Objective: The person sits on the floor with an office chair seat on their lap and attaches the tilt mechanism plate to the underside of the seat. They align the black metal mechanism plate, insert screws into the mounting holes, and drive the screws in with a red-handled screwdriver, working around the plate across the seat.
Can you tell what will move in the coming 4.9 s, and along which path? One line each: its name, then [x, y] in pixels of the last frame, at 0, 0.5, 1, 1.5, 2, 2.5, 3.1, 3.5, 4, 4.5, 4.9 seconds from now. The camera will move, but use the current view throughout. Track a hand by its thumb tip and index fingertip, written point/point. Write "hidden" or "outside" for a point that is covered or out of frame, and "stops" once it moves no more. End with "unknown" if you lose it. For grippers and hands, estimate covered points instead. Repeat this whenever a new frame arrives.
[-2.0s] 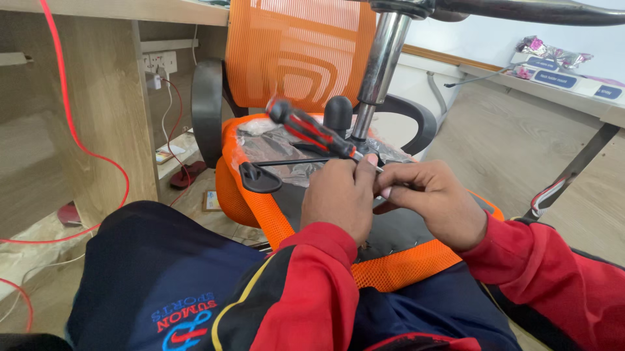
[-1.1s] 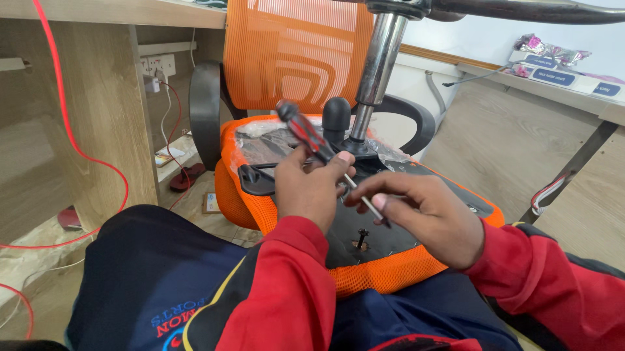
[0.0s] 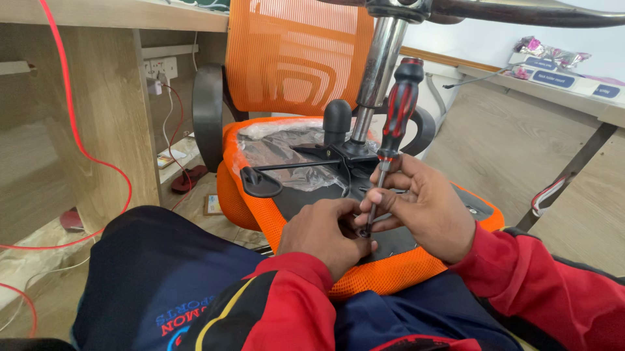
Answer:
left hand: [374, 247]/[365, 221] [377, 251]/[359, 214] [383, 248]/[362, 235] [384, 249]/[364, 230] [382, 247]/[366, 230] [382, 247]/[367, 230] [380, 247]/[368, 233] [379, 245]/[365, 231] [369, 244]/[370, 228] [377, 250]/[362, 222] [382, 254]/[366, 225]

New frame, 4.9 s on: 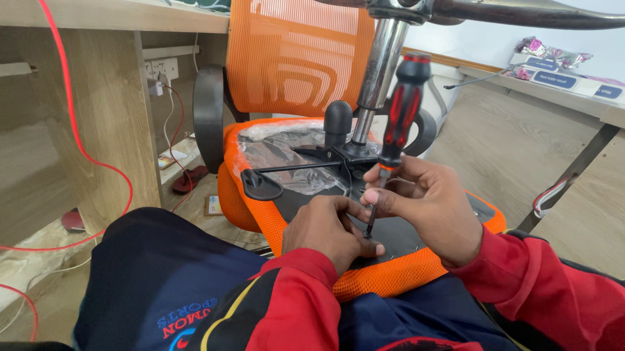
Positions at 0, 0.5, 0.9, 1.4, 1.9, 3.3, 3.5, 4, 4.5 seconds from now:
red and black screwdriver: [392, 148] [397, 147] [389, 147] [408, 135] [433, 156] [426, 195] [427, 206] [422, 174] [403, 185]
orange chair seat with base: [353, 204] [353, 204] [353, 204] [353, 204] [359, 202] [345, 202] [338, 204] [321, 207] [327, 205]
left hand: [380, 254]/[364, 226] [368, 244]/[370, 209] [379, 254]/[362, 217] [374, 244]/[367, 218] [341, 193]/[338, 185] [343, 212]/[321, 183] [327, 213]/[307, 183] [306, 210]/[278, 174] [277, 201]/[289, 195]
right hand: [371, 195]/[369, 176] [384, 186]/[373, 166] [375, 195]/[369, 173] [398, 169]/[389, 159] [455, 167]/[447, 172] [447, 204]/[445, 205] [448, 213]/[449, 223] [436, 183]/[432, 196] [423, 198]/[414, 211]

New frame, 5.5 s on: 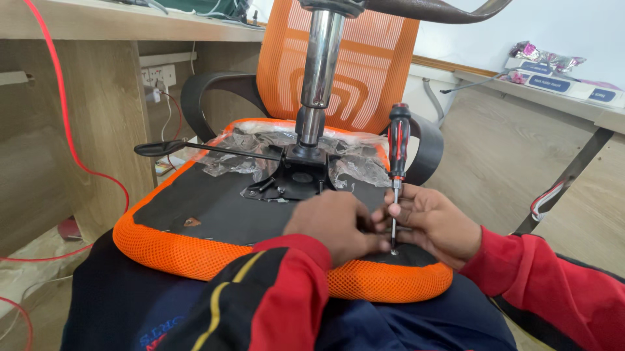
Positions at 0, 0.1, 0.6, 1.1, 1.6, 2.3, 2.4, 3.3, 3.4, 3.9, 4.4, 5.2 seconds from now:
red and black screwdriver: [396, 174] [397, 171] [410, 168] [412, 169] [403, 173] [409, 170] [405, 170] [412, 169] [416, 168] [412, 168] [408, 168] [420, 167]
left hand: [375, 237]/[365, 226] [392, 252]/[374, 239] [400, 256]/[379, 244] [398, 256]/[380, 246] [402, 255]/[376, 246] [401, 257]/[378, 247] [402, 258]/[379, 248] [405, 259]/[384, 250] [406, 259]/[381, 246] [406, 260]/[384, 249] [408, 260]/[383, 245] [408, 259]/[391, 249]
right hand: [392, 208]/[388, 205] [390, 207]/[388, 205] [399, 208]/[392, 200] [399, 211]/[396, 207] [395, 216]/[390, 206] [396, 212]/[392, 204] [397, 213]/[394, 197] [404, 205]/[397, 189] [409, 207]/[398, 192] [408, 206]/[393, 179] [412, 205]/[394, 183] [407, 205]/[400, 185]

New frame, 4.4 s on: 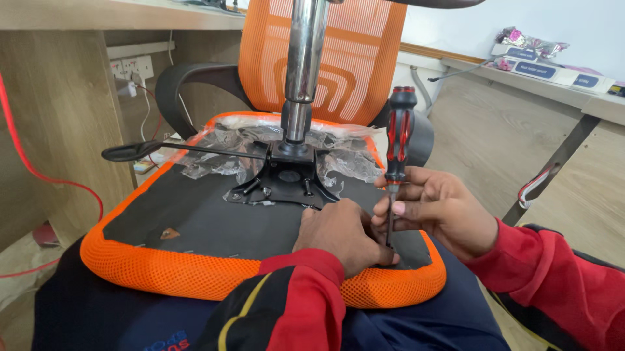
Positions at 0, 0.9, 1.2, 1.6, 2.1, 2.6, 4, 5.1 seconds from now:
red and black screwdriver: [395, 168] [407, 166] [403, 164] [405, 164] [419, 162] [430, 160] [443, 158] [436, 155]
left hand: [397, 263]/[371, 247] [397, 261]/[380, 251] [394, 262]/[378, 250] [388, 251]/[377, 246] [399, 241]/[392, 226] [408, 235]/[403, 215] [409, 239]/[400, 227] [413, 239]/[402, 230]
right hand: [400, 206]/[382, 183] [395, 206]/[388, 185] [402, 201]/[385, 181] [395, 199]/[386, 186] [405, 194]/[396, 182] [418, 190]/[413, 179] [426, 191]/[416, 162] [428, 186]/[420, 162]

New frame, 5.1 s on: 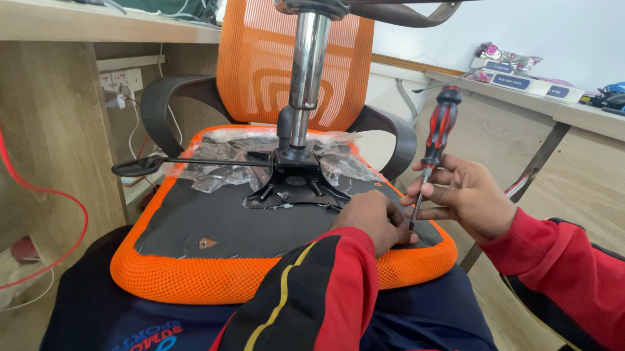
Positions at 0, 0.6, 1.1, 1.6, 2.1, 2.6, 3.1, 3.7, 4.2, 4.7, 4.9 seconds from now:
red and black screwdriver: [431, 159] [414, 163] [421, 161] [426, 162] [427, 160] [420, 159] [436, 162] [423, 158] stops
left hand: [414, 241]/[402, 233] [414, 243]/[395, 236] [413, 244]/[396, 237] [415, 245]/[401, 236] [418, 247]/[402, 236] [416, 246]/[401, 235] [414, 245]/[394, 235] [410, 242]/[390, 188] [409, 242]/[401, 206] [406, 240]/[404, 221] [407, 240]/[407, 219]
right hand: [424, 188]/[415, 166] [413, 187]/[403, 180] [419, 184]/[406, 181] [420, 195]/[409, 173] [422, 195]/[411, 176] [422, 191]/[405, 174] [426, 197]/[415, 166] [420, 192]/[406, 171] [421, 194]/[406, 177] [419, 193]/[406, 177] [414, 197]/[409, 180]

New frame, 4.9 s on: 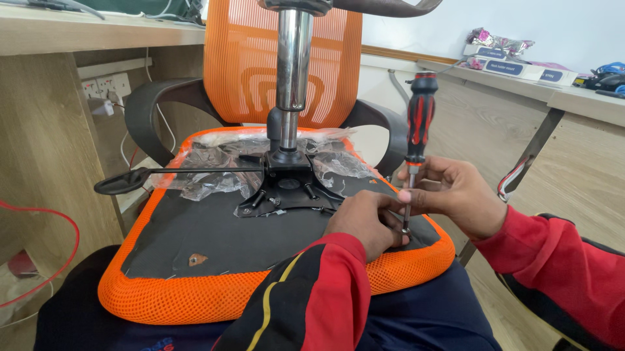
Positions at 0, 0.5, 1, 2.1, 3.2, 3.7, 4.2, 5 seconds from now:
left hand: [402, 239]/[402, 217] [404, 241]/[404, 217] [408, 242]/[394, 216] [408, 243]/[393, 230] [404, 243]/[390, 237] [405, 243]/[393, 233] stops
right hand: [408, 195]/[403, 178] [412, 190]/[404, 173] [414, 189]/[406, 173] [416, 186]/[408, 167] [412, 185]/[402, 166] [412, 185]/[399, 161] [419, 182]/[404, 167] [415, 181]/[405, 164]

